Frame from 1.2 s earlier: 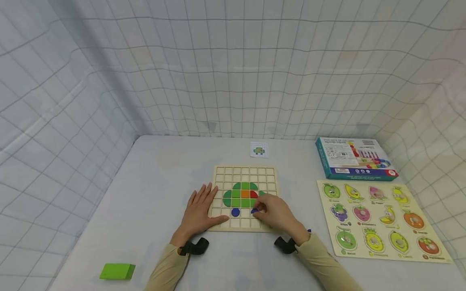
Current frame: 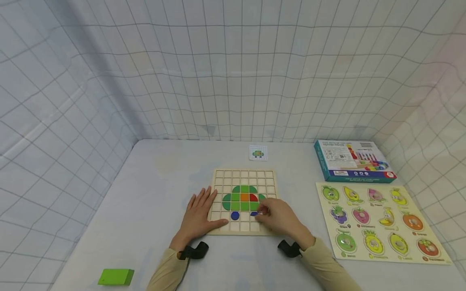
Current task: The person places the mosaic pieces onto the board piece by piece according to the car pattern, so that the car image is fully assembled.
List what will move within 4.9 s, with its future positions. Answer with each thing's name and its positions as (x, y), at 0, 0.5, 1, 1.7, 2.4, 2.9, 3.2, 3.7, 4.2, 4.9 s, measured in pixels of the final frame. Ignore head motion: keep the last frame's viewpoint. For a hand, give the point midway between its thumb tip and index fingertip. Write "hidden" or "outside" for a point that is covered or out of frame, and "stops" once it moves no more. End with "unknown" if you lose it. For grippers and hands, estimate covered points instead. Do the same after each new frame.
blue half-circle mosaic piece: (308, 235) (308, 235) (308, 235) (305, 231) (304, 233) (289, 220) (276, 216) (261, 216) (256, 217) (254, 216)
right hand: (250, 216) (284, 215) (298, 232) (296, 232) (297, 233) (279, 221) (265, 219) (252, 219) (248, 221) (247, 220)

